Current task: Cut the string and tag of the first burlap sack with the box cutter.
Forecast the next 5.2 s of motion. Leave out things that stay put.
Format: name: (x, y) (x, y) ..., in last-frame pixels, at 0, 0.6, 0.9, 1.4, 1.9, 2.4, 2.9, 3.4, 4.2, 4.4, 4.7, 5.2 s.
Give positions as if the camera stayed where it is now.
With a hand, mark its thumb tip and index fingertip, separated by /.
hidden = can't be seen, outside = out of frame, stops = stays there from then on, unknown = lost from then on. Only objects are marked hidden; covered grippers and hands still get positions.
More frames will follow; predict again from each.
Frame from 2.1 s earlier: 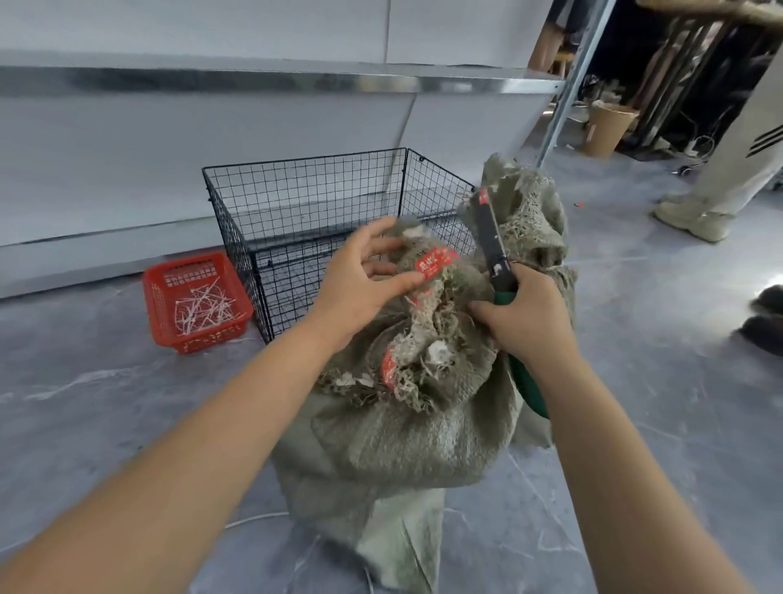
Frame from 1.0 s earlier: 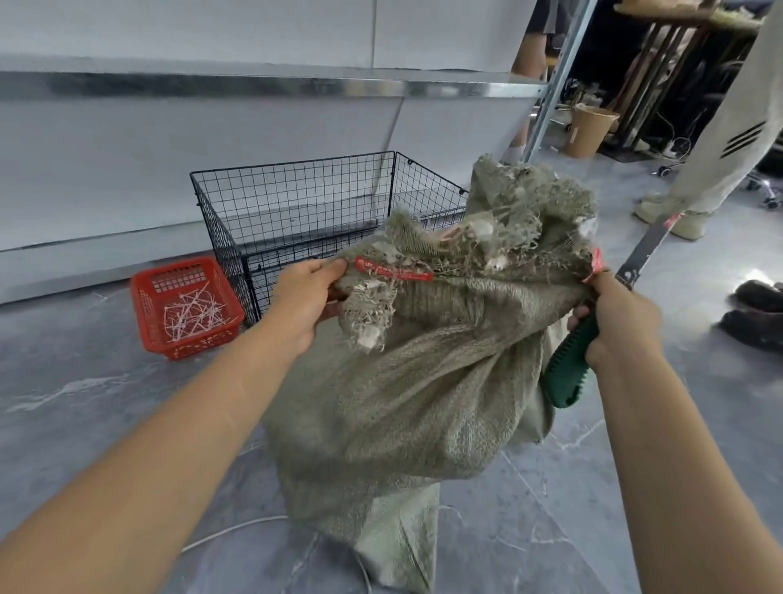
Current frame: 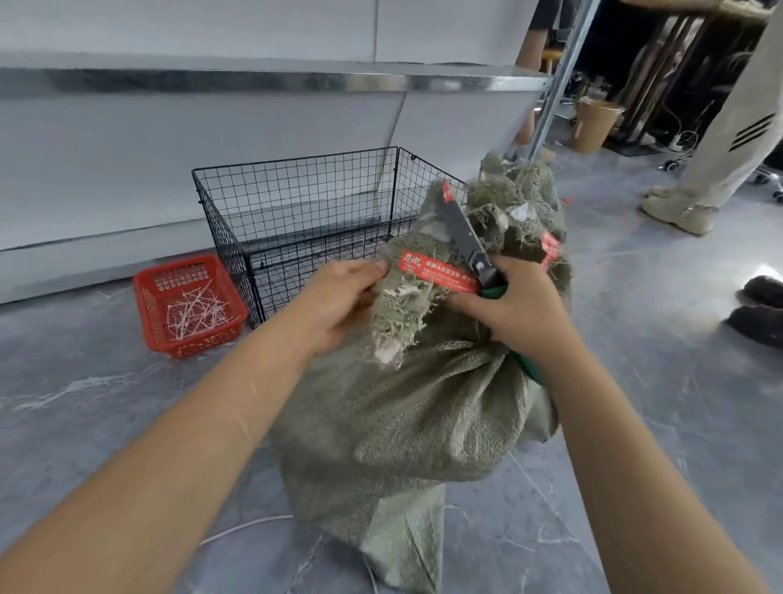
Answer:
gray-green woven burlap sack: (404, 398) (422, 404) (416, 411) (418, 408) (413, 410) (412, 409) (414, 409) (415, 403) (413, 405) (411, 408) (407, 411) (413, 410)
green-handled box cutter knife: (493, 288) (556, 282) (559, 303) (552, 282) (556, 288) (549, 310) (555, 296) (583, 327) (549, 322) (549, 314) (538, 325) (538, 326)
left hand: (391, 269)/(397, 278) (496, 303)/(486, 253) (482, 325)/(485, 294) (480, 309)/(468, 331) (478, 303)/(478, 298) (465, 308)/(463, 300) (465, 304)/(471, 308) (446, 268)/(445, 273) (476, 301)/(449, 262) (463, 312)/(469, 252) (453, 310)/(475, 275) (475, 293)/(495, 263)
right hand: (443, 291)/(470, 287) (506, 292)/(513, 289) (498, 342)/(526, 330) (504, 301)/(528, 300) (509, 305)/(522, 307) (482, 329)/(481, 313) (495, 308)/(509, 299) (543, 344)/(540, 329) (515, 333)/(513, 325) (511, 314)/(524, 329) (501, 323)/(516, 338) (517, 325)/(518, 336)

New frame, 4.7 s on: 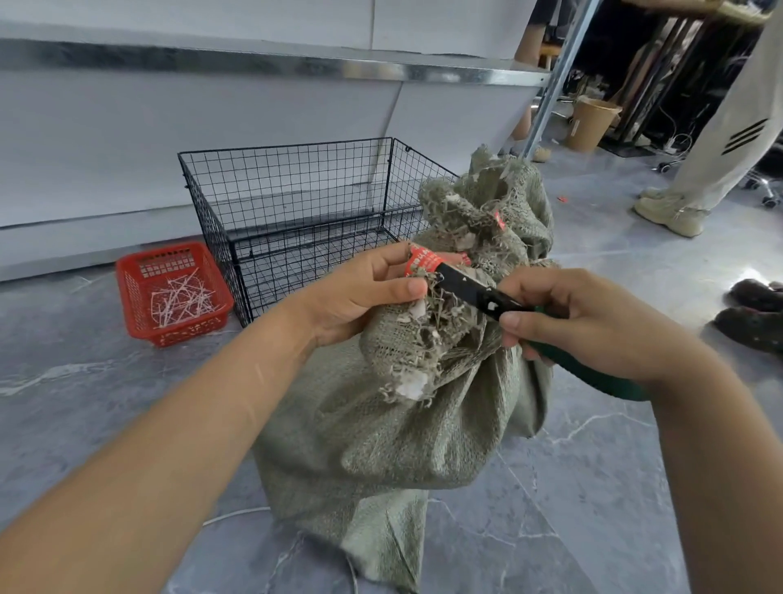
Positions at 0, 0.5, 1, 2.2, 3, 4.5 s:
gray-green woven burlap sack: (389, 404) (395, 403) (391, 401) (388, 398) (381, 381) (340, 376)
green-handled box cutter knife: (524, 318) (524, 319) (525, 303) (512, 299) (647, 490) hidden
left hand: (436, 301)/(462, 266) (458, 283)/(481, 254) (424, 294)/(442, 292) (371, 278)/(380, 261) (570, 484)/(559, 466) (443, 418)/(436, 413)
right hand: (486, 316)/(500, 332) (502, 319)/(503, 329) (493, 302)/(497, 313) (482, 269)/(477, 274) (605, 455)/(596, 460) (462, 399)/(457, 383)

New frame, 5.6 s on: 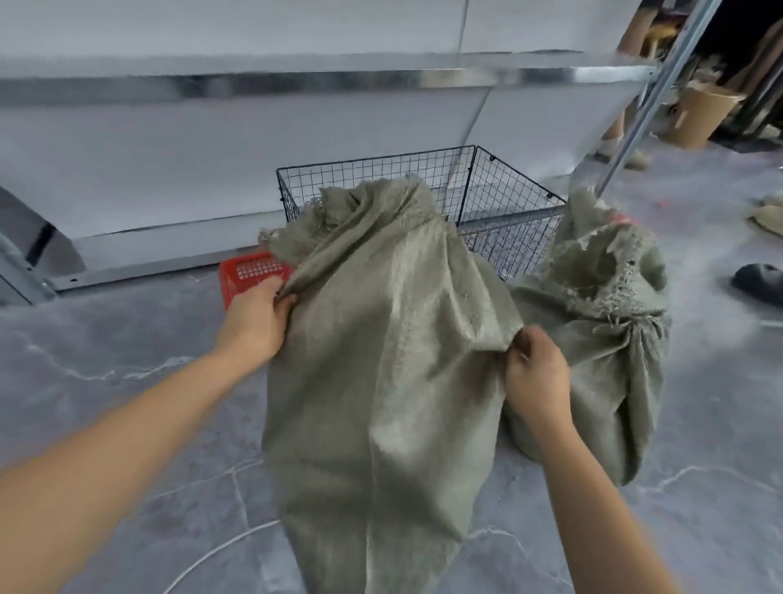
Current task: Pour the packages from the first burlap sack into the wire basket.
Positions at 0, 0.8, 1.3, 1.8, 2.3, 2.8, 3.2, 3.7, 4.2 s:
gray-green woven burlap sack: (385, 380) outside outside (428, 101) (398, 131) (394, 169) (399, 188) (415, 161) (427, 52)
left hand: (288, 290)/(286, 294) outside outside (317, 96)/(319, 111) (336, 84)/(326, 105) (350, 144)/(346, 135) (365, 164)/(369, 159) (358, 142)/(361, 147) (344, 14)/(351, 7)
right hand: (515, 344)/(512, 351) outside outside outside/(499, 13) (446, 82)/(449, 96) (452, 181)/(451, 183) (457, 194)/(454, 195) (474, 127)/(469, 130) (519, 42)/(508, 54)

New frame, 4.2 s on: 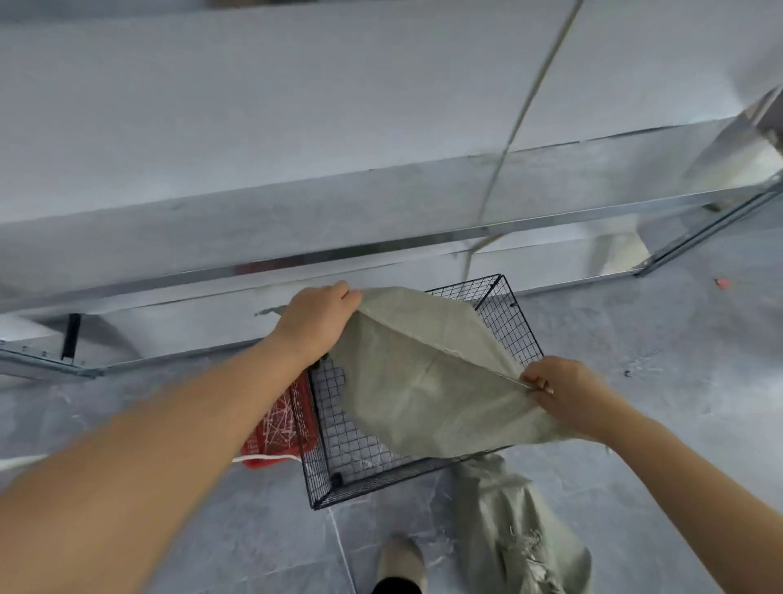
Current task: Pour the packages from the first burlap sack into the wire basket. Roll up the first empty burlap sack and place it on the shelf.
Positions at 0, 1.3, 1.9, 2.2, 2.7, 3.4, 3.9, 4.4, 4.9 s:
gray-green woven burlap sack: (422, 374) (549, 330) (567, 72) (555, 75) hidden hidden hidden hidden hidden
left hand: (334, 318)/(341, 312) outside unknown
right hand: (530, 382)/(517, 378) outside unknown

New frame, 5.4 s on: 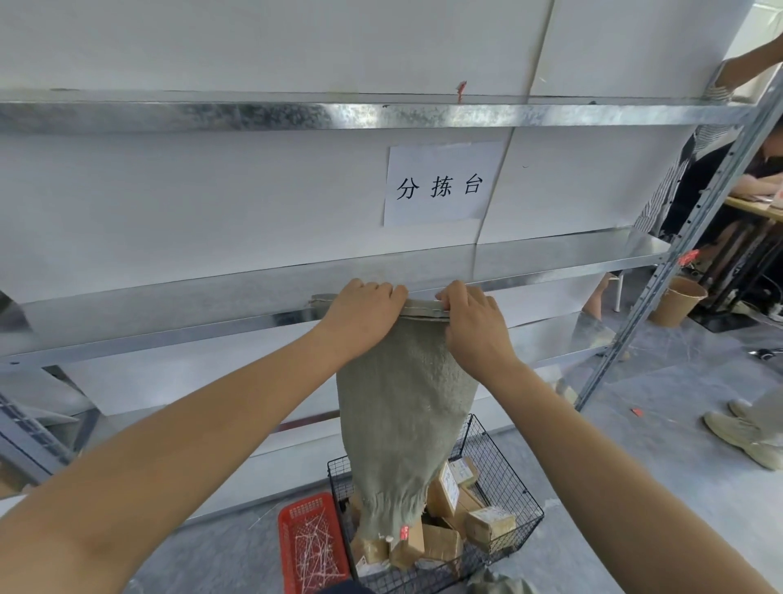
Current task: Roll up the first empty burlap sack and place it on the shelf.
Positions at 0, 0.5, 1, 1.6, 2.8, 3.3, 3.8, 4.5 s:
gray-green woven burlap sack: (401, 404) (385, 426) (397, 423) (401, 403) (384, 396) (382, 404) (389, 408) (382, 416)
left hand: (381, 298)/(396, 279) (409, 320)/(395, 286) (393, 319)/(396, 305) (402, 307)/(417, 294) (390, 308)/(402, 286) (389, 322)/(393, 307) (372, 332)/(385, 315) (373, 309)/(385, 297)
right hand: (464, 319)/(447, 302) (425, 331)/(436, 301) (451, 321)/(437, 314) (433, 320)/(426, 307) (402, 334)/(401, 299) (420, 325)/(417, 324) (420, 319)/(414, 303) (422, 329)/(412, 316)

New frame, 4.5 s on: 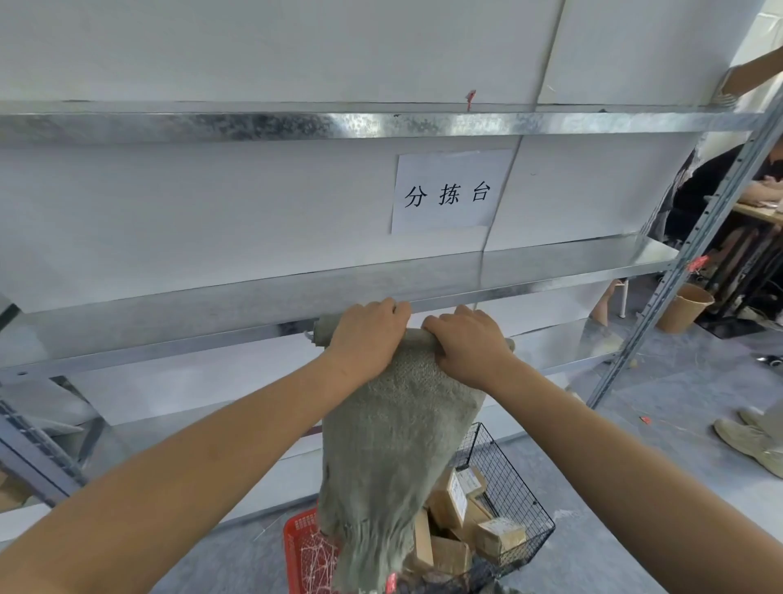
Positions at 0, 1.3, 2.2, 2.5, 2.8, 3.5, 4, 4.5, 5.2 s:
gray-green woven burlap sack: (398, 429) (408, 439) (415, 420) (412, 408) (402, 403) (409, 401) (413, 414) (420, 391) (417, 380)
left hand: (388, 319)/(400, 307) (422, 370)/(415, 335) (414, 376)/(406, 339) (398, 352)/(389, 339) (387, 326)/(396, 317) (395, 356)/(410, 336) (423, 345)/(428, 324) (426, 367)/(419, 346) (417, 342)/(423, 325)
right hand: (437, 340)/(426, 326) (439, 355)/(420, 341) (448, 351)/(438, 332) (443, 355)/(435, 322) (441, 369)/(430, 346) (437, 374)/(442, 363) (427, 376)/(435, 334) (449, 379)/(447, 349) (430, 370)/(437, 335)

